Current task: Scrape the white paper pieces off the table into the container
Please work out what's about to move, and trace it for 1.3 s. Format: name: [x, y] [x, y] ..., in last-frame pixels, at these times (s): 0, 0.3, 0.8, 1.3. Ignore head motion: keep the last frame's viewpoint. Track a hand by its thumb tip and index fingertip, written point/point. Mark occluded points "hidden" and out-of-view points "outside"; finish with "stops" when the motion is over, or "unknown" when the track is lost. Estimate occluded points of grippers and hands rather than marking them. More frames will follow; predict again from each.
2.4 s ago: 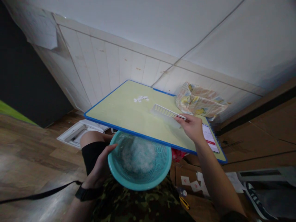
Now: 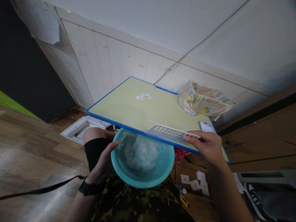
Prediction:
white slotted plastic scraper: [172, 134] [169, 112] [164, 118] [166, 131]
right hand: [185, 137]/[183, 136] [179, 115]/[178, 113] [174, 121]/[173, 120] [178, 135]/[177, 133]

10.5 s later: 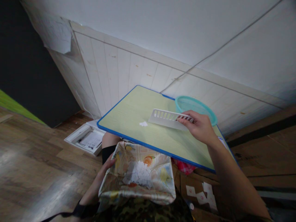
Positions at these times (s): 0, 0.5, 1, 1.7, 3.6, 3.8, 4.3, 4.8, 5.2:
white slotted plastic scraper: [169, 119] [173, 121] [168, 122] [164, 136] [179, 125] [177, 129] [180, 129] [178, 128] [177, 132]
patterned rectangular fabric box: [138, 173] [139, 173] [136, 173] [133, 174] hidden [128, 172] stops
small white paper pieces: [144, 124] [144, 124] [144, 124] [144, 124] [144, 124] [154, 121] stops
right hand: [178, 119]/[177, 118] [182, 122]/[181, 120] [177, 126]/[177, 124] [174, 138]/[172, 137] [188, 130]/[188, 127] [187, 133]/[186, 131] [191, 133]/[190, 130] [188, 132]/[187, 131] [189, 135]/[187, 133]

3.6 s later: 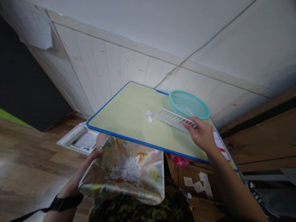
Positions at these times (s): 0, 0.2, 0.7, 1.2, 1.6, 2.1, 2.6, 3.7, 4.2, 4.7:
white slotted plastic scraper: [175, 120] [173, 124] [176, 124] [173, 123] [173, 127] [170, 126] [174, 126] [167, 123] [166, 120] [167, 117]
right hand: [184, 124]/[183, 122] [182, 127]/[181, 125] [186, 127]/[185, 125] [183, 127]/[182, 125] [184, 129]/[183, 127] [180, 130]/[178, 128] [184, 129]/[182, 127] [178, 124]/[175, 124] [178, 121]/[175, 122] [178, 118]/[175, 118]

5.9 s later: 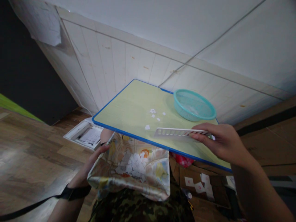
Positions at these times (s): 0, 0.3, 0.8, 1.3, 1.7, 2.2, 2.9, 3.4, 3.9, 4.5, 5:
white slotted plastic scraper: [180, 133] [174, 125] [170, 130] [176, 131] [172, 150] [179, 129] [176, 119] [171, 132] [173, 143] [175, 136] [185, 118]
right hand: [193, 136]/[190, 135] [184, 128]/[182, 126] [182, 132]/[180, 132] [189, 134]/[186, 132] [193, 160]/[181, 153] [191, 140]/[186, 133] [189, 126]/[184, 124] [187, 136]/[182, 134] [193, 144]/[183, 143] [188, 139]/[183, 138] [197, 124]/[195, 121]

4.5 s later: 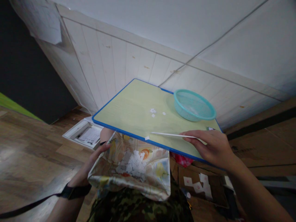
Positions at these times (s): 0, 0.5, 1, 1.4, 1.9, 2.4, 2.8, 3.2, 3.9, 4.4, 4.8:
white slotted plastic scraper: [176, 136] [186, 118] [187, 116] [200, 134] [175, 141] [175, 117] [179, 122] [183, 128] [178, 142] [177, 125] [171, 125]
right hand: [189, 139]/[184, 138] [197, 124]/[195, 121] [198, 120]/[196, 118] [216, 139]/[212, 136] [189, 144]/[186, 143] [185, 121]/[182, 119] [189, 123]/[187, 121] [193, 130]/[190, 128] [191, 144]/[188, 141] [187, 134]/[185, 130] [182, 135]/[177, 130]

